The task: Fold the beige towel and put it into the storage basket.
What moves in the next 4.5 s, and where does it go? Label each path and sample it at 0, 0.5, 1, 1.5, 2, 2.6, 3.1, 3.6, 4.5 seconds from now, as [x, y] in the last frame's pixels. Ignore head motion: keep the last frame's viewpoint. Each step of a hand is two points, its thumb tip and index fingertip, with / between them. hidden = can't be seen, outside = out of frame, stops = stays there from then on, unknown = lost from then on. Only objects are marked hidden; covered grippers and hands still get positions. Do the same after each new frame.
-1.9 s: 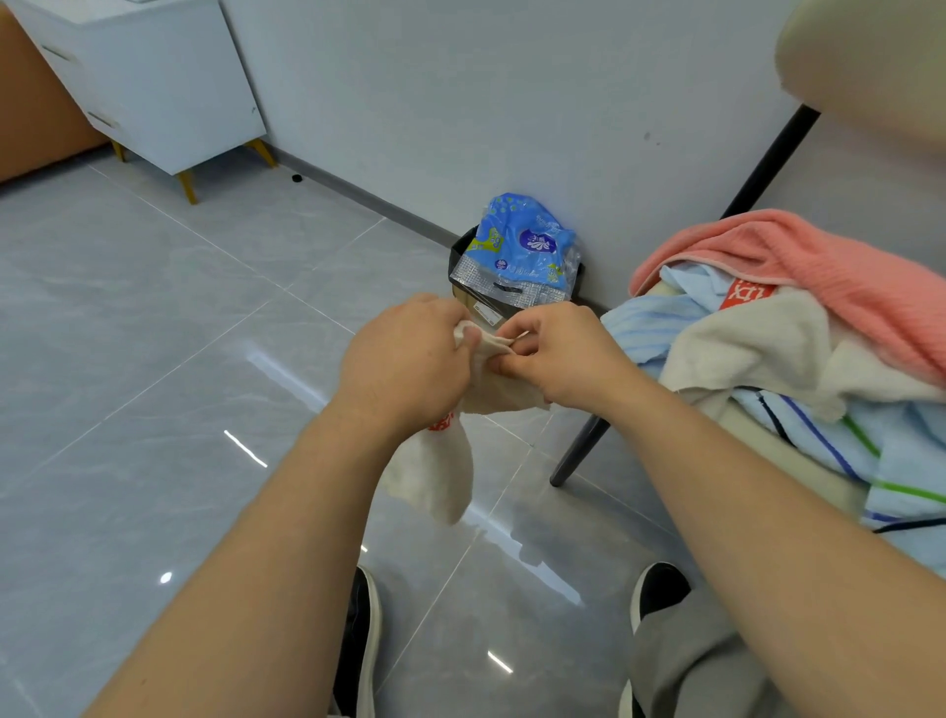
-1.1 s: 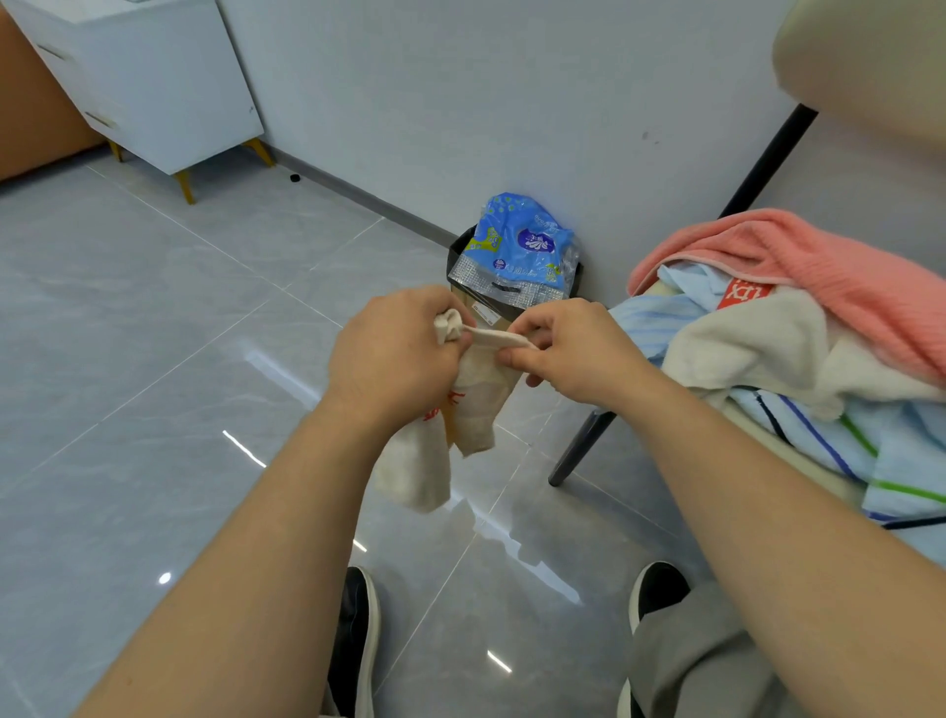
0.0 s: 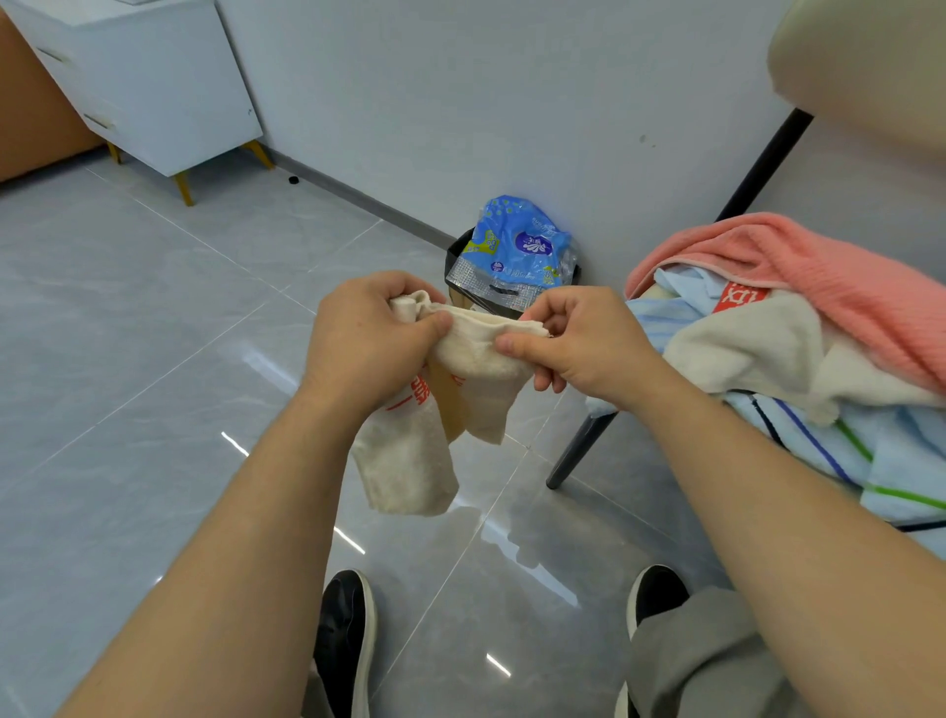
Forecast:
beige towel with red lettering: [440, 400] [441, 391] [467, 361] [410, 393] [402, 392] [419, 403] [465, 398] [471, 441] [476, 409]
left hand: [443, 312]/[444, 302] [433, 304]/[398, 287] [292, 291]/[316, 284] [218, 324]/[234, 314] [231, 344]/[222, 344] [278, 298]/[269, 316] [443, 312]/[432, 309] [489, 335]/[474, 298] [385, 345]/[406, 334]
right hand: [495, 340]/[521, 335] [522, 330]/[562, 327] [621, 308]/[656, 305] [564, 318]/[583, 315] [549, 323]/[572, 321] [551, 310]/[566, 312] [512, 350]/[461, 335] [483, 331]/[484, 321] [501, 361]/[522, 355]

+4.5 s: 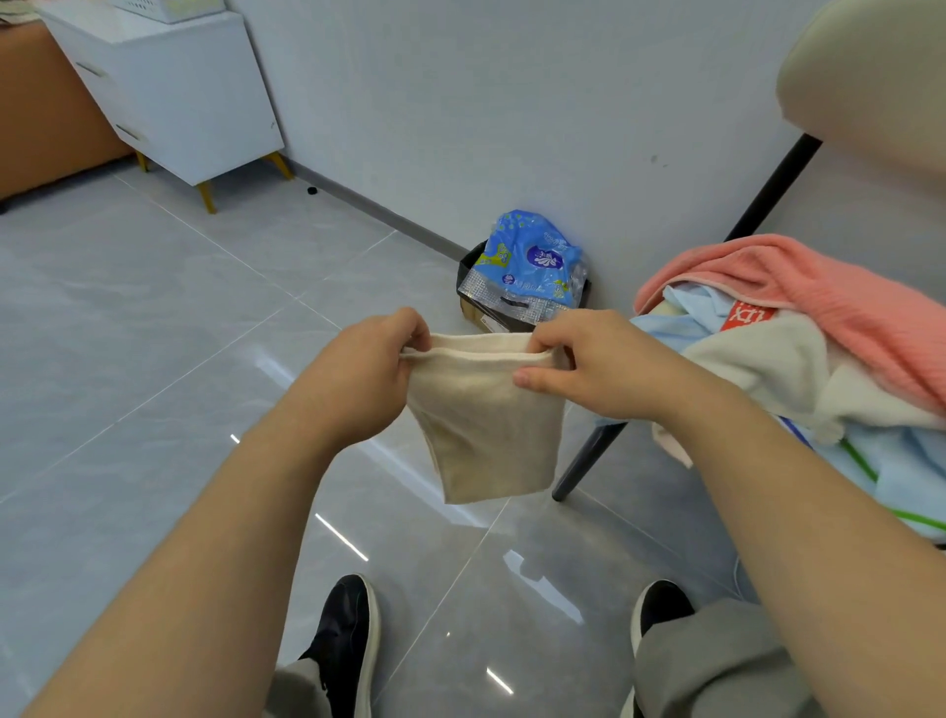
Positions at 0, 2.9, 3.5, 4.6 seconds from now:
beige towel with red lettering: [488, 417] [509, 437] [506, 421] [491, 432]
left hand: [402, 353]/[423, 344] [471, 387]/[468, 378] [453, 377]/[459, 351] [481, 381]/[473, 348]
right hand: [513, 372]/[533, 367] [594, 354]/[576, 356] [587, 357]/[555, 356] [505, 359]/[498, 353]

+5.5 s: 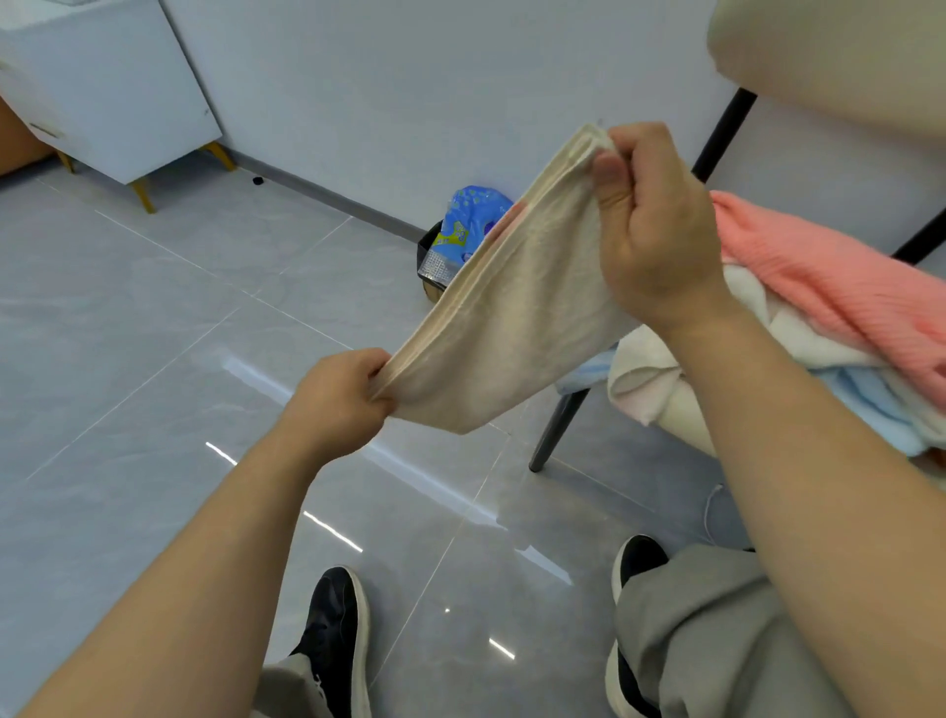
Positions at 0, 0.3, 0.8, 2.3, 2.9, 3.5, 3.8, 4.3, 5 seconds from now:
beige towel with red lettering: [510, 299] [537, 302] [543, 304] [532, 275] [494, 271] [452, 361] [449, 354] [461, 346] [450, 395]
left hand: [385, 402]/[392, 392] [375, 353]/[369, 341] [392, 358]/[393, 363] [380, 361]/[380, 336] [272, 241]/[292, 278] [287, 319]/[293, 345] [304, 335]/[331, 321] [326, 338]/[332, 301] [367, 367]/[352, 305]
right hand: [613, 147]/[607, 164] [685, 149]/[669, 175] [687, 157]/[673, 178] [705, 43]/[690, 86] [716, 57]/[703, 112] [590, 259]/[592, 298] [570, 255]/[550, 253] [598, 255]/[576, 260] [520, 319]/[514, 288]

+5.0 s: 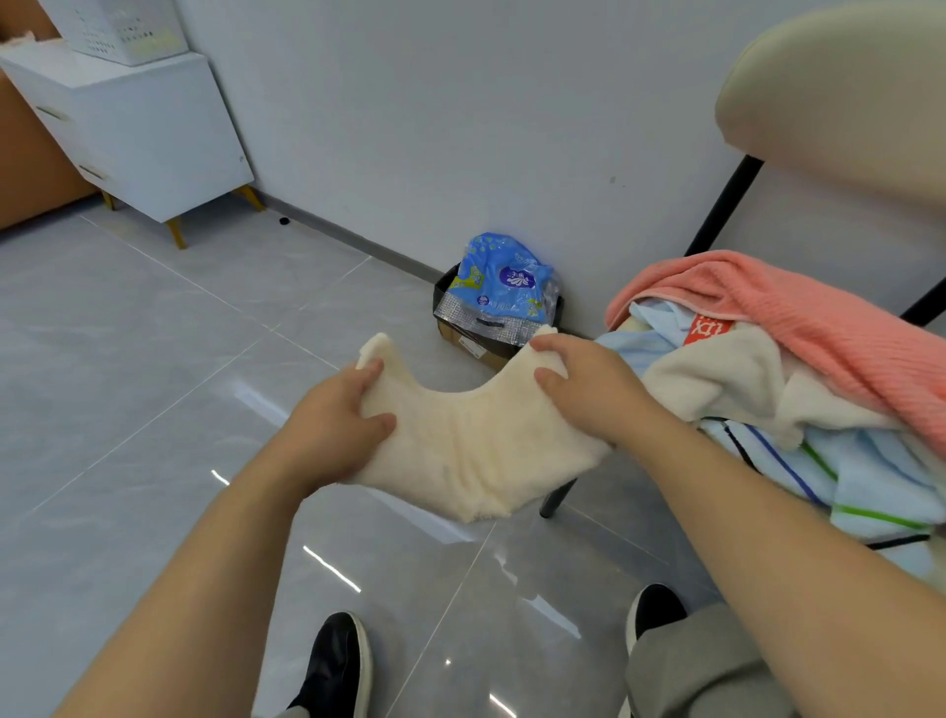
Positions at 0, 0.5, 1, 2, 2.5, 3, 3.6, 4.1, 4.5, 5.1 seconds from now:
beige towel with red lettering: [469, 441] [465, 491] [453, 482] [453, 510] [433, 428] [407, 385] [478, 370] [488, 384] [478, 355] [454, 408]
left hand: [389, 411]/[377, 350] [484, 402]/[472, 360] [426, 456]/[463, 352] [456, 475]/[436, 468] [419, 382]/[420, 378] [393, 365]/[380, 353] [376, 320]/[443, 354] [445, 394]/[455, 393] [399, 385]/[416, 344] [394, 416]/[420, 406]
right hand: [539, 368]/[533, 337] [490, 413]/[439, 381] [485, 435]/[464, 338] [473, 470]/[485, 447] [479, 373]/[499, 402] [453, 382]/[422, 444] [519, 342]/[503, 342] [518, 372]/[504, 382] [557, 373]/[536, 337] [517, 410]/[498, 388]

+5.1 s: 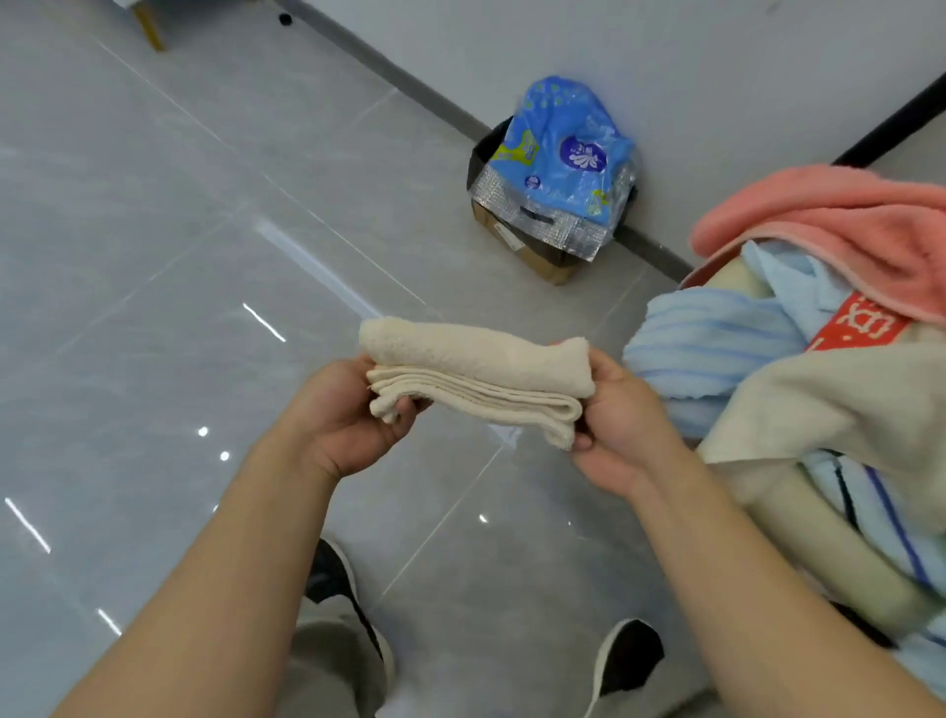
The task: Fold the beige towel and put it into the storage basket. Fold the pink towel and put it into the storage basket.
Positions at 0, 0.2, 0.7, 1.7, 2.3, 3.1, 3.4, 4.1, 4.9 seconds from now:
beige towel with red lettering: [476, 378] [420, 400] hidden outside outside outside outside outside outside
left hand: [399, 376]/[432, 368] [314, 424]/[356, 395] unknown
right hand: [556, 385]/[538, 365] [532, 378]/[503, 352] unknown

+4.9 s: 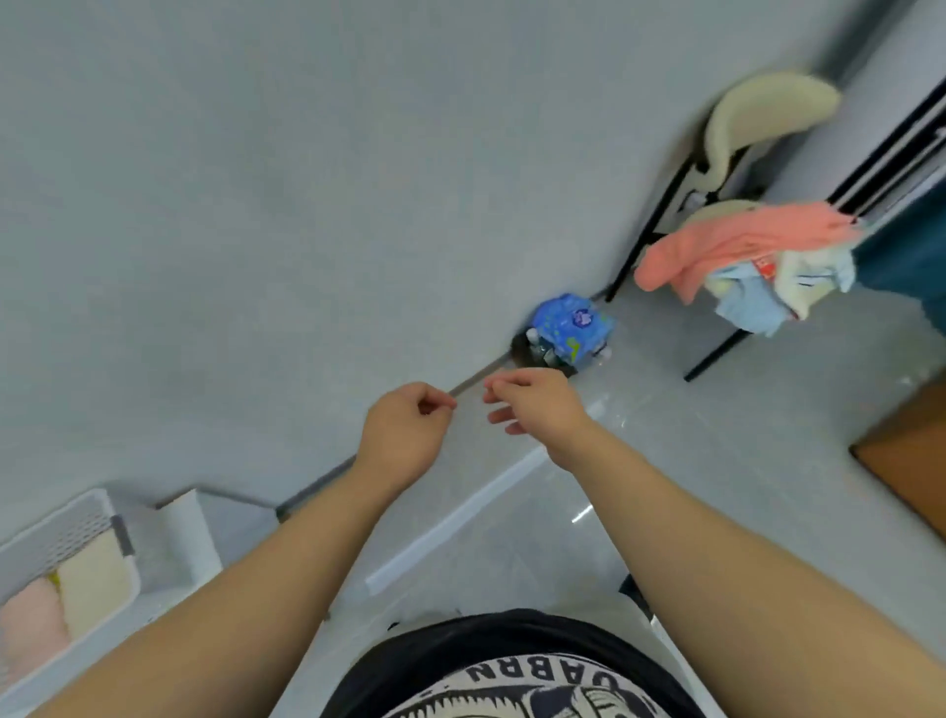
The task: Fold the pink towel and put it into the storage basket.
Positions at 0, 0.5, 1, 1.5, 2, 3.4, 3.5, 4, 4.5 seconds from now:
pink towel: [739, 240] [739, 240] [739, 240] [755, 239] [708, 260] [782, 202] [791, 202] [783, 252] [759, 237]
left hand: [446, 411]/[458, 408] [899, 279]/[908, 279] outside [945, 140]/outside [893, 212]/[892, 209] outside outside outside outside
right hand: [498, 388]/[485, 391] outside outside outside [877, 219]/[881, 216] outside outside outside outside

